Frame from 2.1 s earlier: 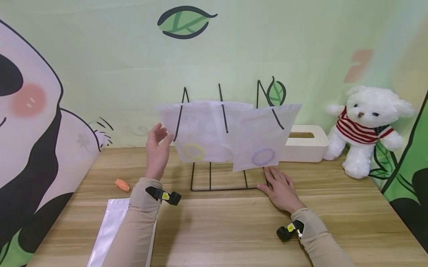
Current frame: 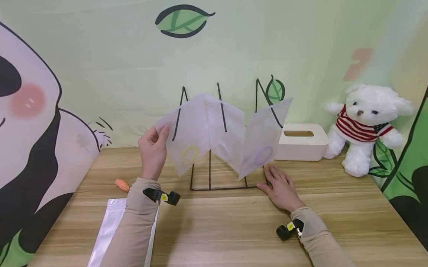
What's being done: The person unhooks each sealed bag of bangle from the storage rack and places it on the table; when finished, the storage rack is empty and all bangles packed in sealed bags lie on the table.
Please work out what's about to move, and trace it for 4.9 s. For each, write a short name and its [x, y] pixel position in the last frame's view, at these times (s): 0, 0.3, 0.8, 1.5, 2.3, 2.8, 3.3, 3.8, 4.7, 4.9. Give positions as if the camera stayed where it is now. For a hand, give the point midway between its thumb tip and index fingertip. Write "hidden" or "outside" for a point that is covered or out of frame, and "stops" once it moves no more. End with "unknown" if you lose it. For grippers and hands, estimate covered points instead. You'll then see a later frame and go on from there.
sealed bag with yellow bangle: [185, 134] [185, 135] [184, 135] [184, 141] [184, 143] [182, 145] [182, 146] [182, 148] stops
left hand: [171, 124] [170, 125] [168, 125] [167, 125] [166, 126] [164, 127] [164, 129] [163, 129] stops

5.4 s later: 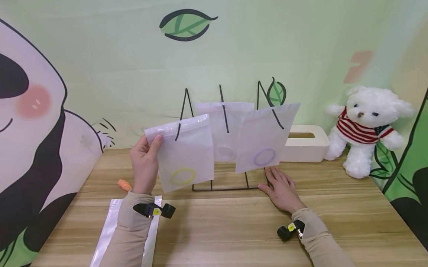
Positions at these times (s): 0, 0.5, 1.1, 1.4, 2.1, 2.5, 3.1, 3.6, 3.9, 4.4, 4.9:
sealed bag with yellow bangle: [182, 152] [181, 153] [181, 155] [181, 156] [180, 157] [181, 158] [180, 160] [180, 160] [179, 162] stops
left hand: [164, 133] [163, 134] [162, 136] [162, 136] [161, 138] [161, 139] [160, 140] [160, 141] [158, 142] stops

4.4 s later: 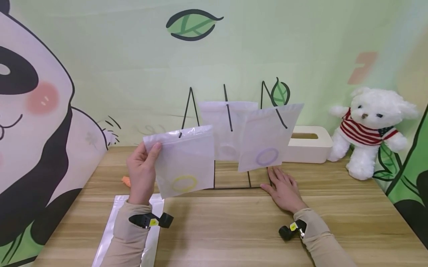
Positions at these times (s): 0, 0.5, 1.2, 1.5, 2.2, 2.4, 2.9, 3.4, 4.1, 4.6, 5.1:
sealed bag with yellow bangle: [183, 161] [182, 162] [180, 164] [178, 162] [172, 172] [171, 172] [173, 167] [173, 168] [177, 185] [179, 214] [178, 230]
left hand: [163, 140] [162, 142] [160, 143] [154, 144] [150, 150] [150, 150] [152, 151] [151, 148] [158, 158] [167, 179] [170, 190]

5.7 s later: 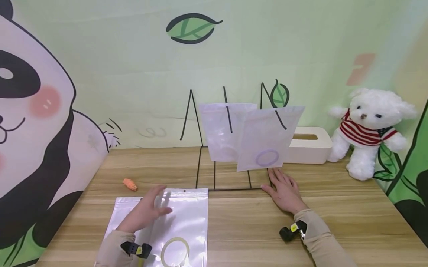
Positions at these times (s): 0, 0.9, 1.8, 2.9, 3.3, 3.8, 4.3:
sealed bag with yellow bangle: [178, 231] [185, 233] [193, 231] stops
left hand: [171, 192] [182, 214] [197, 141] [205, 125] [204, 125] [211, 126] [213, 128]

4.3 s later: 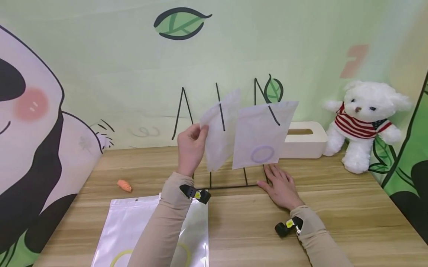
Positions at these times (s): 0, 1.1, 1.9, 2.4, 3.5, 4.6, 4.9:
sealed bag with pale white bangle: [220, 131] [219, 132] [220, 131] [219, 132] [222, 131] [219, 144] [218, 147]
left hand: [207, 127] [197, 128] [202, 128] [201, 123] [210, 124] [205, 129] [204, 132]

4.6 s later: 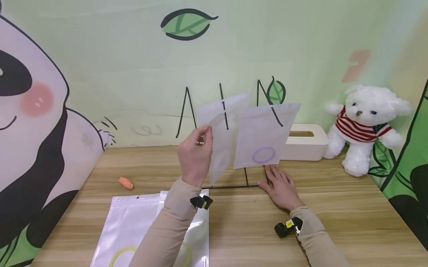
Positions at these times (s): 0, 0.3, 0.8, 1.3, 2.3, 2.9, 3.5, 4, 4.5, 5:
sealed bag with pale white bangle: [222, 144] [221, 147] [221, 149] [221, 152] [221, 156] [222, 159] [224, 162] [223, 169] [228, 181] [231, 191]
left hand: [209, 129] [208, 131] [208, 133] [207, 136] [206, 139] [205, 142] [204, 146] [204, 153] [206, 166] [204, 170]

